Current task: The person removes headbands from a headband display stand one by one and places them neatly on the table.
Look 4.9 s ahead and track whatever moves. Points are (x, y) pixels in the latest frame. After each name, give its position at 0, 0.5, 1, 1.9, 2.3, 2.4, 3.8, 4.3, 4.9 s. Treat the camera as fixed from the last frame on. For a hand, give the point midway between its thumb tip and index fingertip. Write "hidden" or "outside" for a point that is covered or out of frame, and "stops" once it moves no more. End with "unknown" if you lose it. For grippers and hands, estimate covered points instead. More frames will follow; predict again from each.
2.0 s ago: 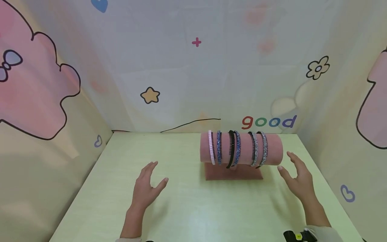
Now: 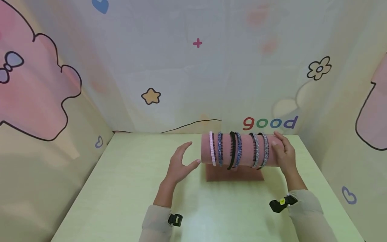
pale pink toothed headband: (212, 149) (212, 149) (212, 149) (212, 147) (212, 147) (212, 146) (208, 146) (206, 146) (204, 146)
left hand: (198, 148) (206, 147) (212, 144) (215, 141) (216, 144) (216, 145) (213, 143) (211, 144) (210, 144)

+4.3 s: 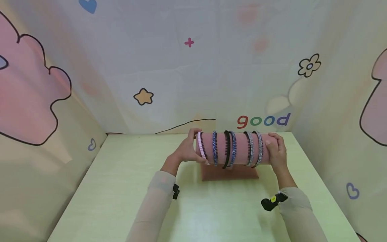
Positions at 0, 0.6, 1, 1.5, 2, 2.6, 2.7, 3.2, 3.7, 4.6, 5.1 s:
pale pink toothed headband: (201, 146) (199, 146) (197, 146) (194, 146) (189, 149) (179, 147) (176, 145) (170, 148) (171, 151) (166, 153) (168, 154)
left hand: (206, 144) (205, 144) (202, 144) (200, 144) (191, 145) (180, 149) (178, 150) (174, 153) (174, 156) (171, 159) (173, 159)

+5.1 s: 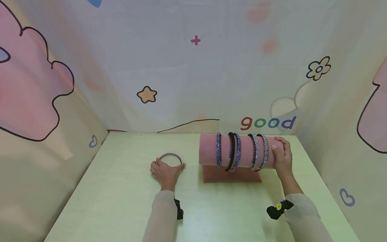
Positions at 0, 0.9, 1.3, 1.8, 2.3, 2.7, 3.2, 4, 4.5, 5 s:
left hand: (175, 159) (174, 155) (178, 152) (191, 148) (206, 145) (215, 144) (219, 141) (222, 140) (222, 144) (219, 144)

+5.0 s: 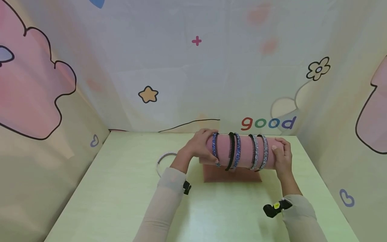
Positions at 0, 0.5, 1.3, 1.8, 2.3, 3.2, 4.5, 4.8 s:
blue glitter headband with black teeth: (215, 147) (212, 147) (207, 148) (205, 148) (204, 148) (198, 148) (179, 152) (173, 149)
left hand: (219, 144) (216, 144) (211, 144) (209, 145) (209, 144) (203, 145) (183, 148) (175, 146)

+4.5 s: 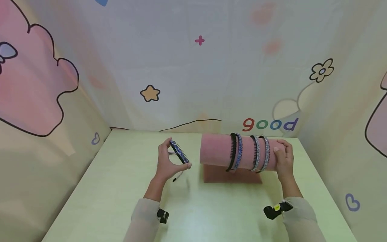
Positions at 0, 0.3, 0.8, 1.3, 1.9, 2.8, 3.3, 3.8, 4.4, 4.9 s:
blue glitter headband with black teeth: (180, 152) (174, 148) (158, 144) (143, 146) (137, 150) (141, 155) stops
left hand: (184, 148) (177, 146) (162, 149) (148, 152) (142, 156) (148, 160) (146, 161) (145, 163) (148, 160) (147, 158)

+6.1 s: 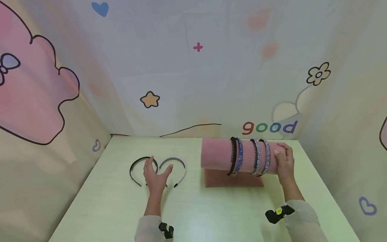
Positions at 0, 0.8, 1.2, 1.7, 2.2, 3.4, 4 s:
left hand: (167, 158) (186, 152) (195, 149) (203, 145) (210, 142) (231, 137) (237, 138)

